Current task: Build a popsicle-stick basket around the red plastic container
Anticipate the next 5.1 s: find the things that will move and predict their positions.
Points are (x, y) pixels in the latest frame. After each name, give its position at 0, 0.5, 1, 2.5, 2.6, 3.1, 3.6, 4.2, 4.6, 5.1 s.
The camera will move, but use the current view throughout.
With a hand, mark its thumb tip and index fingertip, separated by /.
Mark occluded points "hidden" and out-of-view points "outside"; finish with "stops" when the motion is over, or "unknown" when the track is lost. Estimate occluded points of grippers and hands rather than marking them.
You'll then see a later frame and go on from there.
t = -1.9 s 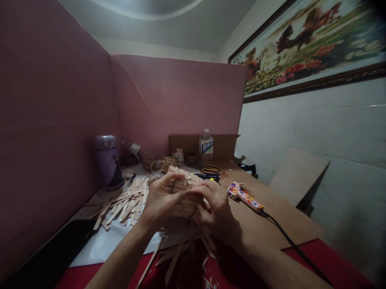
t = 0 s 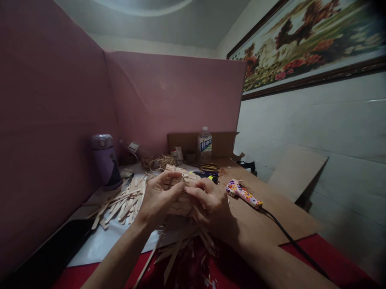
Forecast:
left hand: (188, 184)/(183, 177) (185, 185)/(179, 177) (178, 182)/(170, 172) (184, 188)/(175, 175) (184, 189)/(175, 175) (182, 182)/(176, 175) (185, 185)/(178, 175) (187, 188)/(176, 175) (183, 187)/(174, 174) (182, 186)/(173, 174)
right hand: (193, 195)/(184, 192) (199, 188)/(192, 185) (192, 198)/(182, 189) (187, 194)/(179, 188) (187, 194)/(179, 189) (188, 195)/(181, 193) (188, 194)/(181, 193) (195, 187)/(187, 185) (194, 197)/(185, 190) (192, 198)/(182, 188)

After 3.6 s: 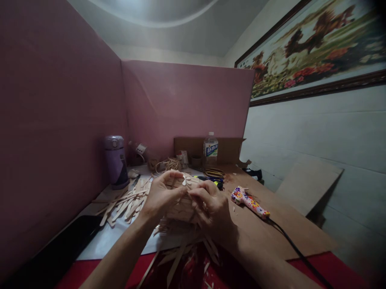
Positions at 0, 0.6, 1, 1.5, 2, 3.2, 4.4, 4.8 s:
left hand: (192, 188)/(185, 178) (194, 191)/(183, 178) (190, 190)/(181, 177) (189, 189)/(180, 177) (188, 182)/(181, 177) (185, 189)/(177, 178) (189, 191)/(179, 179) (188, 186)/(182, 179)
right hand: (194, 198)/(188, 196) (202, 192)/(194, 189) (200, 201)/(191, 194) (198, 201)/(188, 191) (195, 200)/(187, 192) (197, 204)/(188, 195) (192, 199)/(189, 192) (197, 195)/(193, 196)

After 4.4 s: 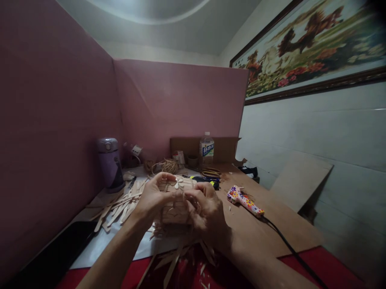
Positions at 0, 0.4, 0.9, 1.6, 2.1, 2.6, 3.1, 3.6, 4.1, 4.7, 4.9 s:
left hand: (185, 195)/(175, 181) (184, 189)/(178, 182) stops
right hand: (188, 202)/(185, 195) (193, 197)/(189, 199) (193, 200)/(190, 204) (201, 196)/(194, 195) (191, 199)/(186, 190) (191, 200)/(188, 200) (190, 195)/(189, 199) (194, 192)/(193, 193) (196, 194)/(192, 196) (198, 195)/(193, 196) (201, 193)/(198, 198)

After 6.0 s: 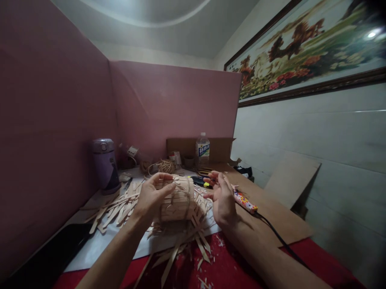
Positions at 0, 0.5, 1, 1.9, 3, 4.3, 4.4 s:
right hand: (220, 173)/(212, 174) (221, 171)/(209, 178) (223, 171)/(208, 180) (190, 195)/(186, 197) (192, 198)/(186, 192) (189, 205)/(180, 199) (190, 206)/(181, 198)

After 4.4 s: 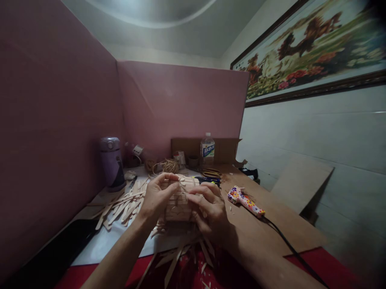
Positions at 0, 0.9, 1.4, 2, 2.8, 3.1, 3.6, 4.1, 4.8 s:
left hand: (182, 184)/(178, 180) (182, 184)/(179, 181) (184, 183)/(179, 181) (183, 181)/(179, 181) (184, 187)/(185, 196) (188, 191)/(187, 197) (180, 186)/(180, 192) (182, 181)/(180, 188) (184, 186)/(184, 190)
right hand: (194, 206)/(186, 198) (198, 203)/(193, 200) (196, 205)/(192, 204) (195, 199)/(191, 198) (195, 205)/(186, 196) (195, 204)/(184, 192) (194, 205)/(185, 198) (194, 199)/(190, 201) (192, 197)/(186, 197)

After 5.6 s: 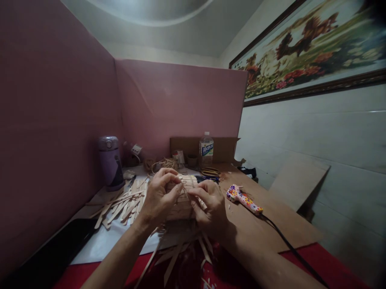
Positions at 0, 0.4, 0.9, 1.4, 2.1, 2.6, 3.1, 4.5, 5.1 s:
left hand: (181, 183)/(182, 186) (182, 186)/(185, 189) (184, 187)/(186, 189) (185, 187)/(186, 190) (183, 186)/(187, 189) (182, 187)/(185, 190) (181, 188)/(185, 190) (179, 188)/(189, 188) (173, 175)/(159, 168)
right hand: (193, 197)/(188, 196) (193, 196)/(185, 195) (194, 193)/(187, 192) (194, 198)/(184, 193) (192, 198)/(184, 194) (200, 192)/(193, 183) (196, 194)/(187, 187) (198, 196)/(187, 184) (198, 198)/(186, 189)

